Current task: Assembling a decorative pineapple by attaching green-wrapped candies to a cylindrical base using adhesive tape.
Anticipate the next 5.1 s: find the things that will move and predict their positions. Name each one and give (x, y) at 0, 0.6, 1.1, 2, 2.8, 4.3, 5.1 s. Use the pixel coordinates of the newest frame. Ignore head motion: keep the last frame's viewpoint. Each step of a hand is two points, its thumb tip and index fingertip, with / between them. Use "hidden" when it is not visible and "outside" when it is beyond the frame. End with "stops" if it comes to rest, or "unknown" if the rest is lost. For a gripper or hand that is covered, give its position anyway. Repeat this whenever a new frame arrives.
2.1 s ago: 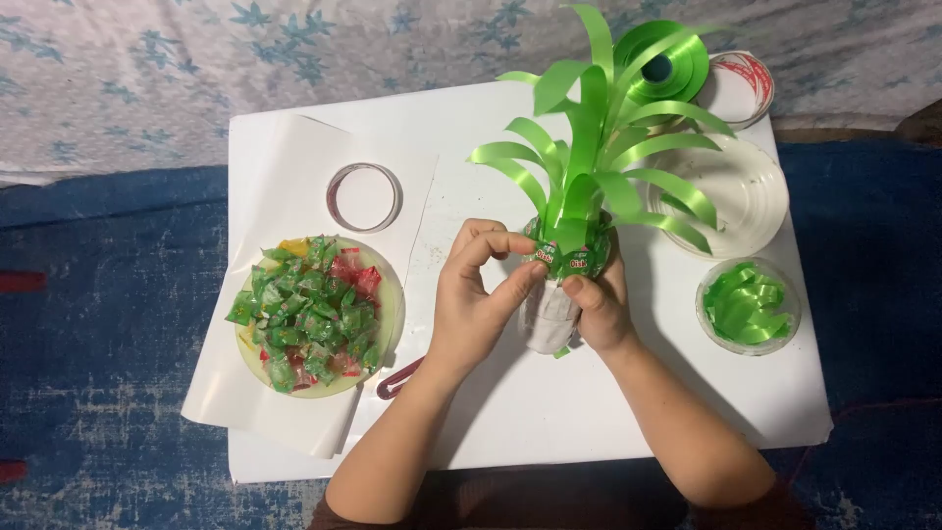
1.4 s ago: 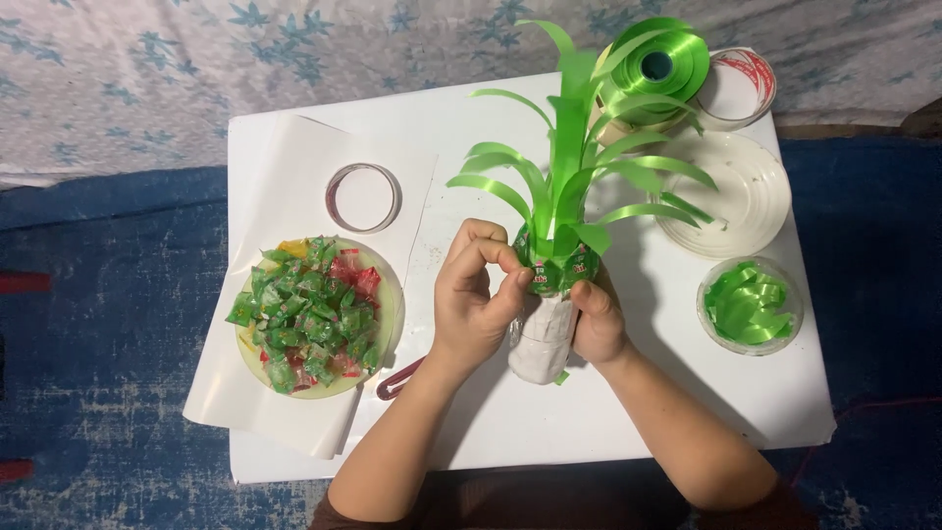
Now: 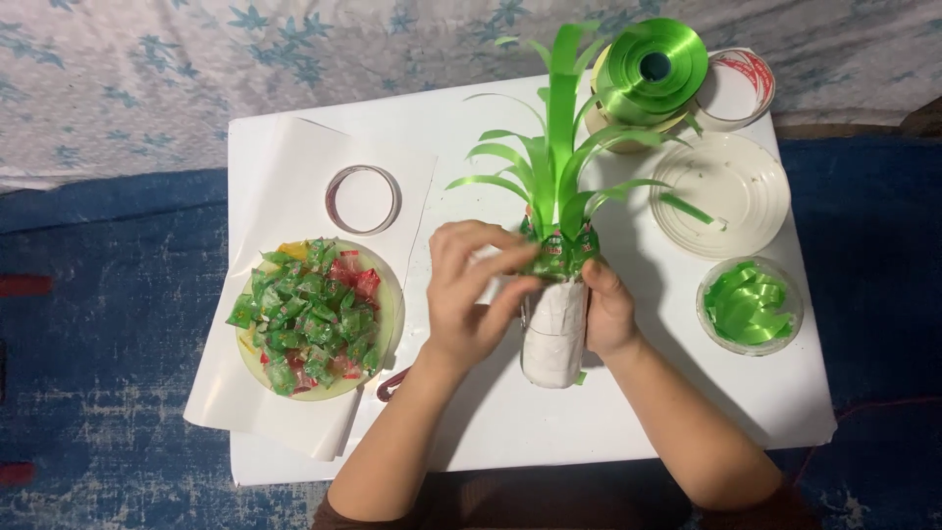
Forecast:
decorative pineapple with green ribbon leaves: (559, 268) (573, 273) (590, 263) (568, 255) (565, 258) stops
left hand: (540, 281)/(536, 248) (516, 282)/(524, 243) (525, 284)/(521, 258) (547, 258)/(524, 240) (532, 263)/(521, 258) (551, 272)/(521, 267) (555, 277)/(523, 271)
right hand: (582, 258)/(539, 214) (657, 261)/(529, 246) (655, 238)/(537, 222) (574, 269)/(569, 214) (541, 274)/(559, 207) (552, 274)/(562, 204) (559, 272)/(561, 204)

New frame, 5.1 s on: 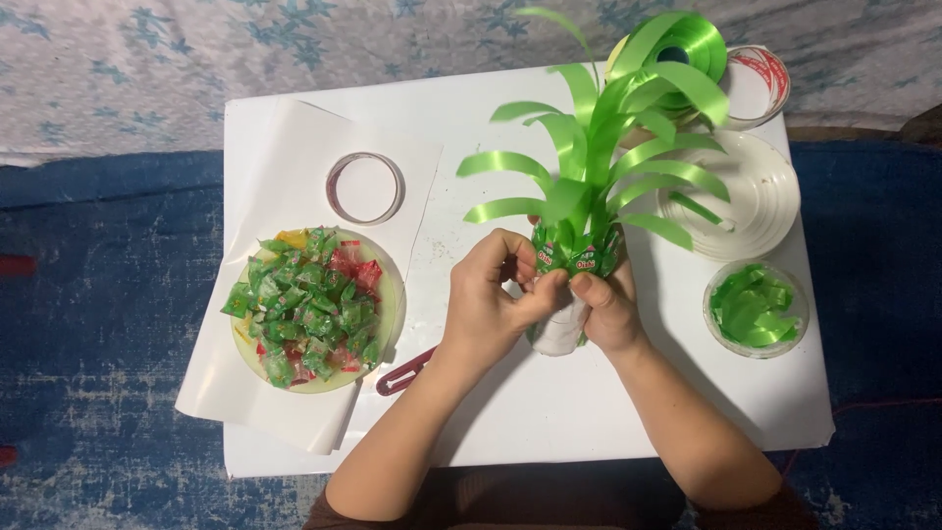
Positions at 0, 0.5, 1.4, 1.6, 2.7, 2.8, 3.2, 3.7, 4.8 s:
decorative pineapple with green ribbon leaves: (573, 261) (571, 255) (568, 262) (605, 259) (583, 245) (580, 247) (570, 255) (566, 264) (567, 266)
left hand: (566, 276)/(533, 269) (566, 274)/(533, 268) (573, 281)/(588, 248) (547, 299)/(555, 238) (540, 253)/(548, 247) (543, 252)/(549, 243) (540, 248)/(539, 239) (543, 267)/(526, 267) (546, 265)/(539, 251)
right hand: (570, 271)/(573, 201) (565, 269)/(571, 201) (600, 244)/(554, 229) (630, 244)/(570, 217) (566, 268)/(595, 194) (566, 269)/(587, 201) (558, 274)/(578, 216) (558, 281)/(571, 220) (554, 283)/(562, 229)

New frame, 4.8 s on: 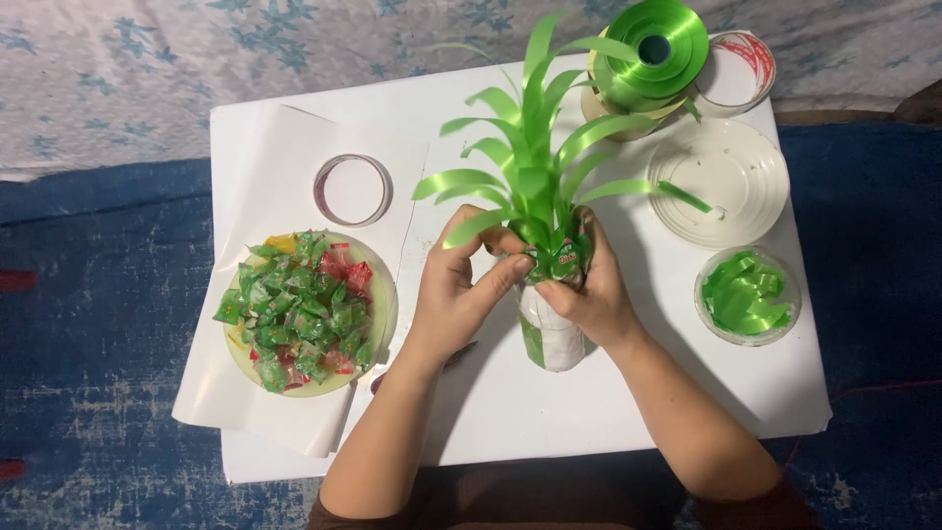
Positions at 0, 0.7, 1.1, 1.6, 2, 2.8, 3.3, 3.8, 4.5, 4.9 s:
decorative pineapple with green ribbon leaves: (553, 262) (537, 265) (538, 262) (575, 232) (570, 234) (568, 243) (599, 249) (557, 267) (551, 275) (583, 265)
left hand: (530, 261)/(523, 248) (516, 260)/(506, 268) (510, 260)/(507, 269) (538, 254)/(535, 257) (550, 260)/(535, 254) (548, 272)/(536, 273) (546, 269)/(549, 250) (536, 267)/(528, 249) (536, 276)/(530, 271) (548, 289)/(545, 275)
right hand: (542, 280)/(549, 225) (523, 284)/(532, 235) (521, 284)/(533, 239) (616, 224)/(595, 179) (585, 239)/(584, 193) (585, 241)/(581, 190) (653, 242)/(562, 198) (563, 286)/(538, 215) (552, 299)/(537, 230) (665, 226)/(582, 199)

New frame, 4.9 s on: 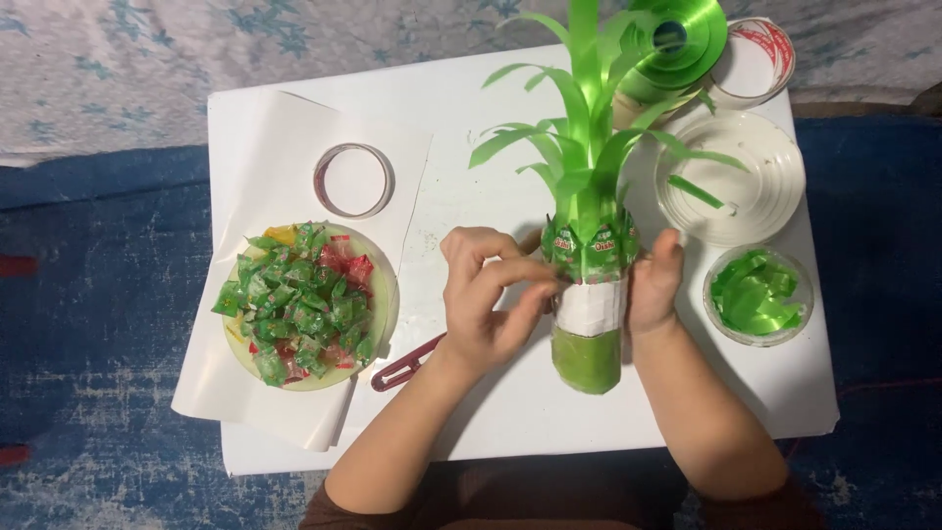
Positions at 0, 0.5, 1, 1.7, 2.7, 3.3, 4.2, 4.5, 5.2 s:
decorative pineapple with green ribbon leaves: (589, 261) (590, 225) (559, 211) (539, 205) (564, 222) (582, 225) (597, 231) (582, 229) (619, 234)
left hand: (554, 287)/(550, 273) (552, 247)/(545, 225) (531, 217)/(530, 195) (515, 218)/(501, 176) (517, 224)/(514, 186) (501, 288)/(447, 194) (582, 318)/(589, 261) (589, 323)/(590, 274) (574, 365)/(561, 266)
right hand: (676, 222)/(589, 192) (581, 258)/(612, 174) (532, 258)/(626, 158) (522, 252)/(553, 187) (574, 235)/(595, 177) (632, 229)/(595, 188) (641, 231)/(567, 205) (630, 224)/(568, 195) (690, 259)/(569, 198)

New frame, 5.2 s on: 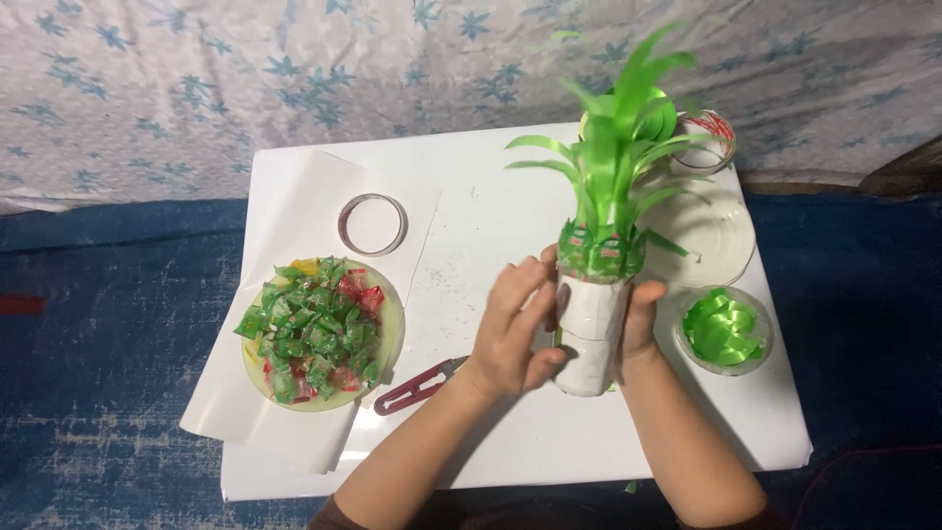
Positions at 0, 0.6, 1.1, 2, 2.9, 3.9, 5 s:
decorative pineapple with green ribbon leaves: (599, 265) (582, 258) (582, 266) (609, 250) (581, 250) (582, 256) (567, 265)
left hand: (563, 366)/(550, 281) (585, 359)/(577, 279) (583, 367)/(596, 303) (507, 334)/(539, 277) (569, 359)/(573, 288) (564, 352)/(565, 275) (555, 342)/(550, 271)
right hand: (657, 285)/(558, 237) (600, 257)/(573, 209) (615, 272)/(557, 230) (646, 290)/(571, 244) (626, 253)/(575, 230) (618, 265)/(553, 230) (592, 281)/(566, 237)

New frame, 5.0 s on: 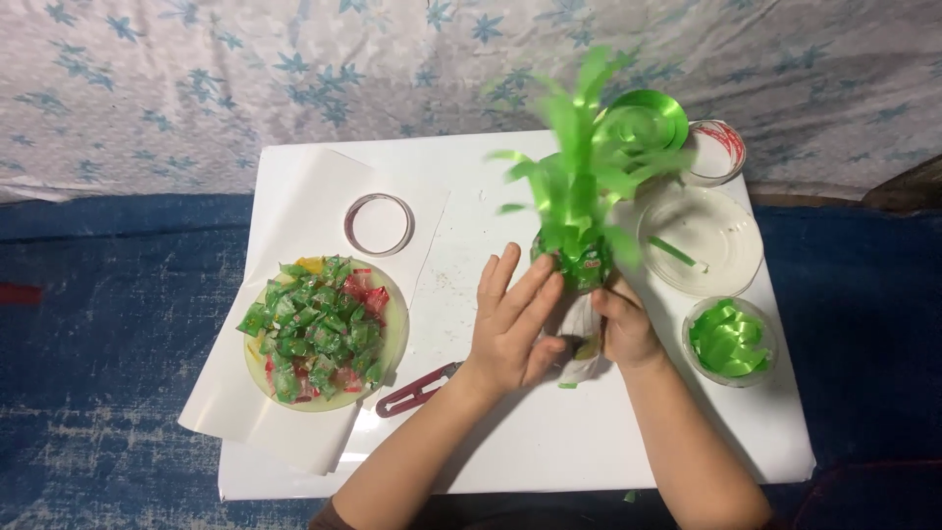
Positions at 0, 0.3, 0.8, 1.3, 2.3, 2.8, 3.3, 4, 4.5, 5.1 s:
decorative pineapple with green ribbon leaves: (574, 272) (584, 277) (605, 240) (603, 230) (586, 225) (596, 218) (570, 230) (575, 232) (591, 229) (581, 224)
thin roll of adhesive tape: (378, 224) (378, 224) (378, 224) (393, 238) (525, 284) (518, 256) (509, 262) (495, 266) (507, 264) (516, 271)
left hand: (562, 350)/(559, 278) (585, 360)/(573, 286) (393, 251)/(380, 189) (392, 258)/(399, 257) (474, 258)/(475, 238) (471, 250)/(471, 241) (446, 238)/(459, 221) (536, 291)/(527, 287) (535, 291)/(533, 285) (549, 297)/(543, 294)
right hand: (598, 288)/(573, 243) (591, 309)/(563, 258) (579, 272)/(600, 215) (629, 252)/(579, 220) (598, 271)/(560, 249) (554, 284)/(572, 244) (543, 288)/(542, 277) (551, 272)/(549, 276) (548, 275)/(550, 269) (557, 282)/(567, 287)

